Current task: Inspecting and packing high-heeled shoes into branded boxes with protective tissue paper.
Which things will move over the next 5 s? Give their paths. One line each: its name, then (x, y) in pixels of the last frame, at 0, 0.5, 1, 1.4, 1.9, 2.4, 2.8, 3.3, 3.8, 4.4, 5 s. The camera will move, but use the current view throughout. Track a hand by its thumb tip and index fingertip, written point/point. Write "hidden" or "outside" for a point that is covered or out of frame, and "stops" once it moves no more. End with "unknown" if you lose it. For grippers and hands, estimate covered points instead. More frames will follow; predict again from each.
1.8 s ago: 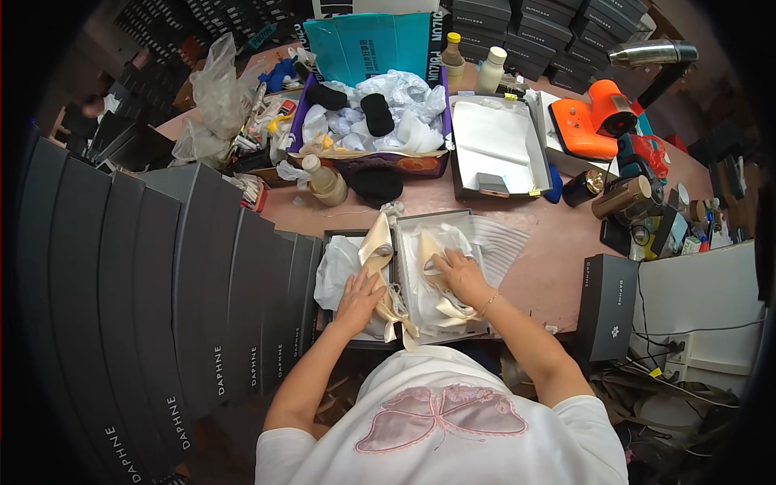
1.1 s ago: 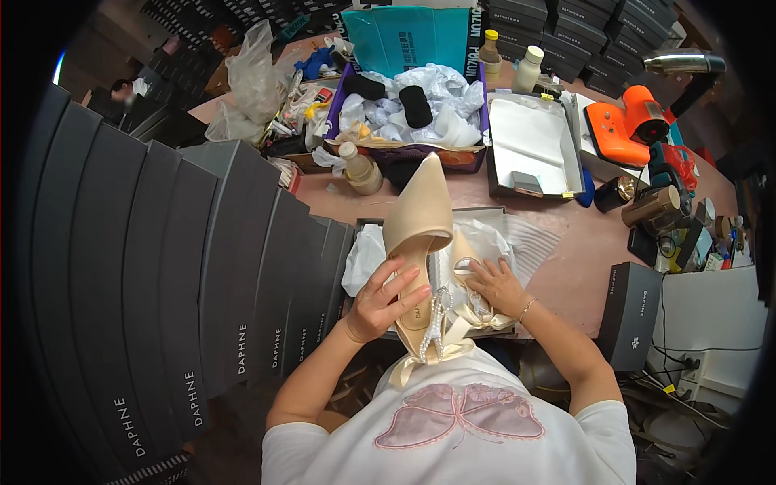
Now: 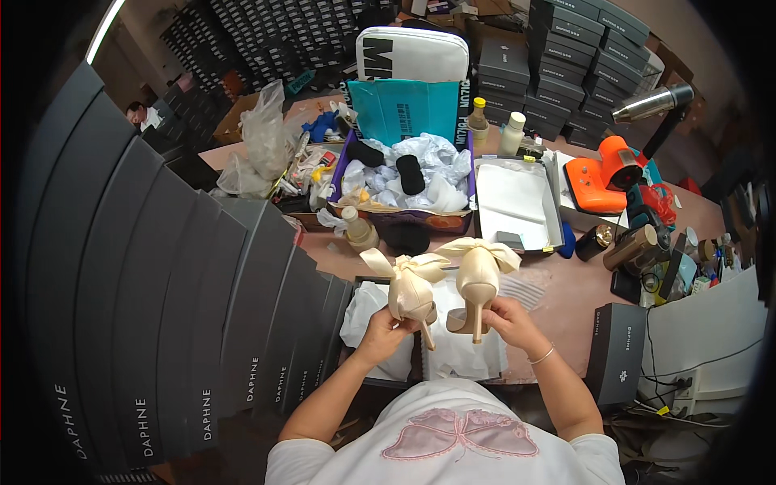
cream satin high-heeled shoe with bow: (411, 291) (433, 328) (427, 322) (428, 320) (466, 342) (467, 341) (457, 336) (486, 378) (525, 372) (581, 353) (502, 377)
cream satin high-heeled shoe with bow: (477, 281) (478, 320) (473, 320) (472, 326) (514, 343) (521, 346) (556, 320) (553, 334) stops
white dust bag: (461, 346) (461, 346) (461, 346) (461, 346) (461, 346) (461, 346) (461, 346) (461, 346) (476, 334) (530, 273) (493, 311)
left hand: (414, 320)/(418, 309) (422, 303)/(444, 303) (416, 304)/(442, 303) (414, 334)/(439, 328) (455, 362)/(475, 351) (455, 371)/(467, 362) (453, 363)/(456, 357) (469, 351)/(478, 337) (479, 300)/(477, 289) (508, 336)/(506, 331) (444, 336)/(445, 328)
right hand: (479, 313)/(475, 312) (491, 301)/(468, 307) (485, 319)/(464, 321) (474, 353)/(469, 356) (512, 370)/(507, 366) (512, 375)/(509, 370) (553, 324)/(552, 330) (504, 420)/(485, 385) (521, 415)/(517, 380) (583, 404)/(562, 368) (530, 397)/(492, 386)

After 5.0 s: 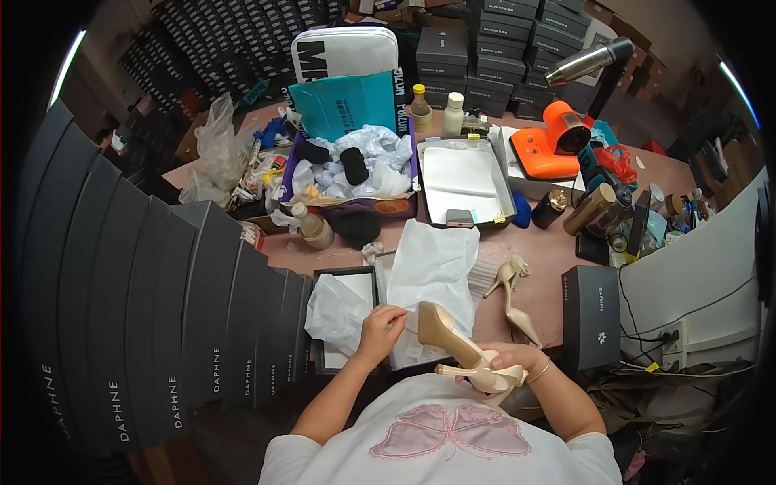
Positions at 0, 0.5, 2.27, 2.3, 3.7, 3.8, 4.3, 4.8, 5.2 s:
cream satin high-heeled shoe with bow: (462, 349) (446, 365) (446, 314) (448, 315) (488, 304) (465, 308) (409, 304) hidden hidden
white dust bag: (430, 279) (419, 284) (433, 321) (441, 319) (451, 289) (433, 292) (405, 297) hidden hidden
white ribbed foam sheet: (485, 276) (485, 276) (485, 276) (485, 276) (485, 276) (485, 276) (485, 276) (435, 290) (436, 290)
left hand: (402, 316)/(402, 309) (396, 317)/(395, 310) (447, 361)/(455, 352) (435, 352)/(439, 343) (456, 372)/(458, 339) (429, 371)/(426, 349) (390, 372)/(397, 375) (423, 357)/(420, 354) (436, 327)/(430, 321)
right hand: (493, 367)/(456, 360) (473, 379)/(444, 367) (439, 332)/(436, 313) (436, 335)/(433, 316) (500, 299)/(481, 288) (467, 303)/(452, 296) (418, 341)/(421, 324) (418, 343)/(420, 329) (504, 322)/(514, 305)

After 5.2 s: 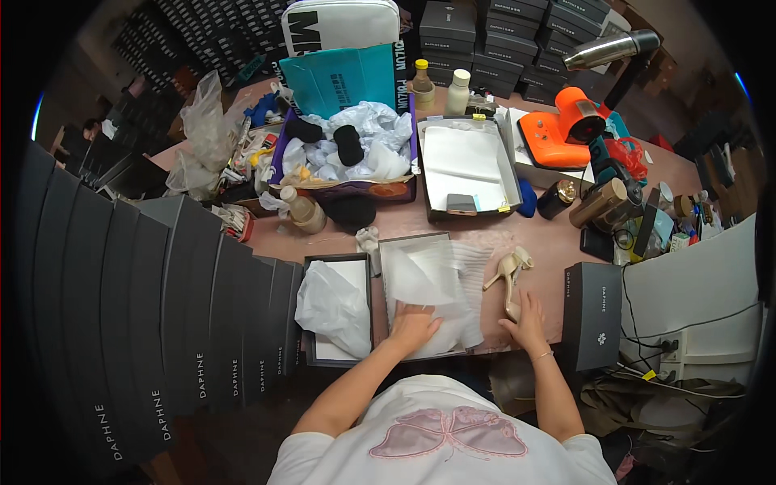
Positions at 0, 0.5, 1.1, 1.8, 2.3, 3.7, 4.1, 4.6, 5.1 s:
cream satin high-heeled shoe with bow: (512, 286) (417, 296) (453, 338) (448, 322) (476, 317) (413, 334) (427, 277) (410, 268) hidden
white dust bag: (332, 308) (332, 308) (345, 310) (384, 269) (401, 286) (410, 327) (424, 283) (408, 278) hidden
white ribbed foam sheet: (434, 281) (472, 276) (472, 276) (472, 276) (472, 276) (472, 276) (472, 276) (423, 283) (399, 292)
grey DAPHNE shoebox lid: (338, 310) (338, 310) (338, 310) (338, 310) (338, 310) (338, 310) (338, 310) (336, 310) (458, 307)
left hand: (433, 319)/(427, 312) (442, 327)/(438, 308) (321, 266)/(322, 268) (372, 300)/(371, 296) (419, 337)/(430, 306) (371, 318)/(365, 278) (445, 290)/(429, 277) (376, 342)/(364, 336) (419, 354)/(415, 335)
right hand: (504, 316)/(515, 299) (463, 342)/(463, 314) (498, 341)/(476, 336) (485, 309)/(461, 307) (518, 309)/(484, 301) (454, 364)/(451, 318) (442, 330)/(450, 305) (417, 320)/(422, 285) (484, 298)/(487, 282)

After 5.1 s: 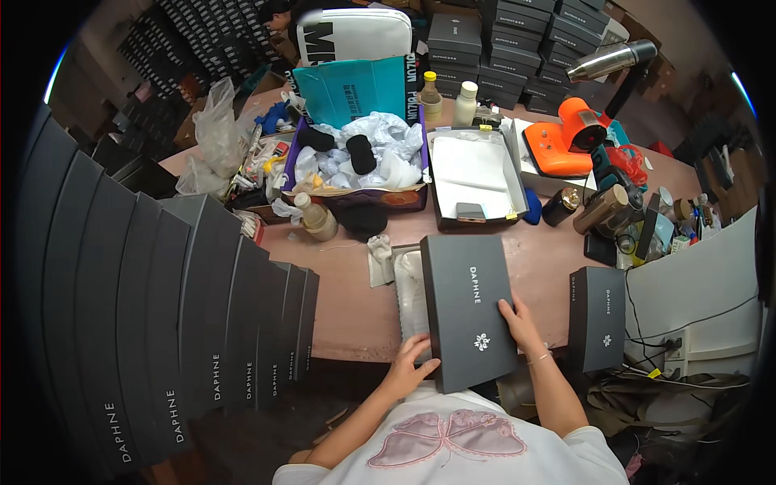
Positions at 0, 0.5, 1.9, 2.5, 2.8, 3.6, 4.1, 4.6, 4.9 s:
grey shoebox base: (415, 303) (424, 315) hidden hidden (532, 304) stops
grey DAPHNE shoebox lid: (470, 310) (422, 305) hidden (562, 305) stops
grey shoebox base: hidden hidden (54, 333) (96, 328) (423, 349) (475, 287) stops
grey DAPHNE shoebox lid: hidden hidden hidden hidden (435, 315) (445, 281) (357, 299) stops
white ribbed foam sheet: hidden hidden hidden hidden hidden (484, 292) (457, 286) (395, 301) (401, 299)
left hand: (432, 357)/(427, 340) (390, 329)/(387, 323) (375, 374)/(371, 357) (336, 408)/(320, 340) (347, 327)/(379, 300) (357, 307)/(361, 297) (460, 381)/(465, 370) (427, 344)/(420, 314) (433, 347)/(406, 306)
right hand: (494, 302)/(496, 287) (443, 300)/(451, 299) (353, 404)/(324, 401) (270, 423)/outside (478, 386)/(484, 385) (445, 337)/(449, 328) (452, 327)/(452, 318) (443, 335)/(450, 326) (446, 318)/(444, 321)

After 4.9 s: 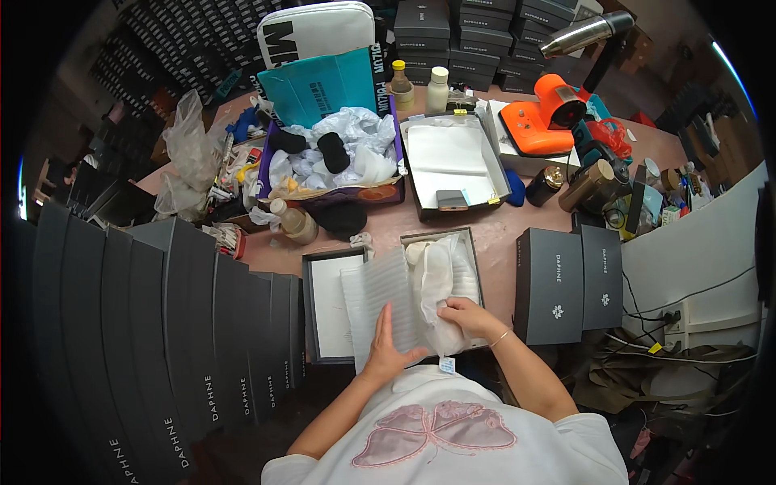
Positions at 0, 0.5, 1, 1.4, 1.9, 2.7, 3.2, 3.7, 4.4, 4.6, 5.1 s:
white ribbed foam sheet: (380, 303) (359, 272) (359, 272) (359, 272) (359, 272) (359, 272) (378, 276) (365, 280) stops
cream satin high-heeled shoe with bow: (438, 295) (400, 293) (364, 260) (389, 291) (388, 320) (409, 311) (356, 298) (356, 294) (391, 339) (407, 343) (412, 345)
white dust bag: (438, 291) (399, 296) (366, 264) (388, 297) (371, 344) (317, 282) (304, 270) (316, 287) stops
clear plastic toe insert: hidden hidden hidden hidden hidden hidden (346, 282) (346, 282) (381, 310) (393, 319) (393, 324)
left hand: (424, 343)/(392, 304) (372, 302)/(376, 298) (342, 278)/(358, 272) (364, 296)/(370, 289) (350, 309)/(369, 306) (344, 309)/(330, 282) (346, 286)/(339, 274) (376, 313)/(367, 300) (368, 327)/(397, 316) (375, 321)/(402, 312) (379, 331)/(404, 326)
right hand: (435, 311)/(434, 315) (461, 326)/(457, 313) (453, 321)/(463, 315) (447, 336)/(449, 326) (414, 329)/(403, 299) (455, 313)/(457, 289) (451, 282)/(456, 273) (476, 308)/(473, 305) (394, 319)/(389, 283) (400, 318)/(393, 301) (401, 329)/(394, 318)

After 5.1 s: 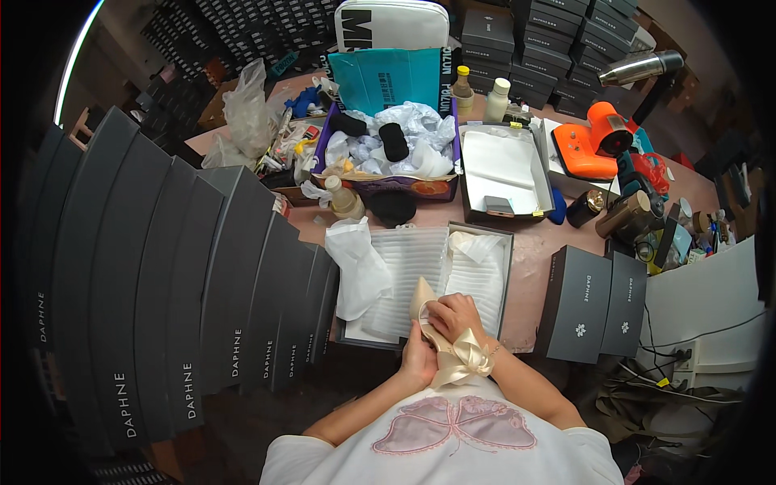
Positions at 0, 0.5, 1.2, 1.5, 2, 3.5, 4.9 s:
cream satin high-heeled shoe with bow: (441, 337) (442, 338) (446, 347) (430, 331) (439, 338) (435, 340) (422, 323)
clear plastic toe insert: (427, 314) (431, 316) (440, 326) (476, 281) (454, 279) stops
white foam toe insert: hidden hidden hidden (423, 315) (431, 317) (470, 276) (424, 325)
left hand: (413, 319)/(436, 318) (415, 321)/(438, 318) (415, 319)/(435, 320) (403, 312)/(432, 312) (404, 315)/(430, 309) (410, 278)/(423, 280) (403, 304)/(414, 303)
right hand: (434, 320)/(430, 307) (436, 330)/(433, 311) (440, 340)/(438, 319) (466, 295)/(471, 275) (449, 331)/(447, 325) (407, 349)/(414, 323) (445, 343)/(436, 333)

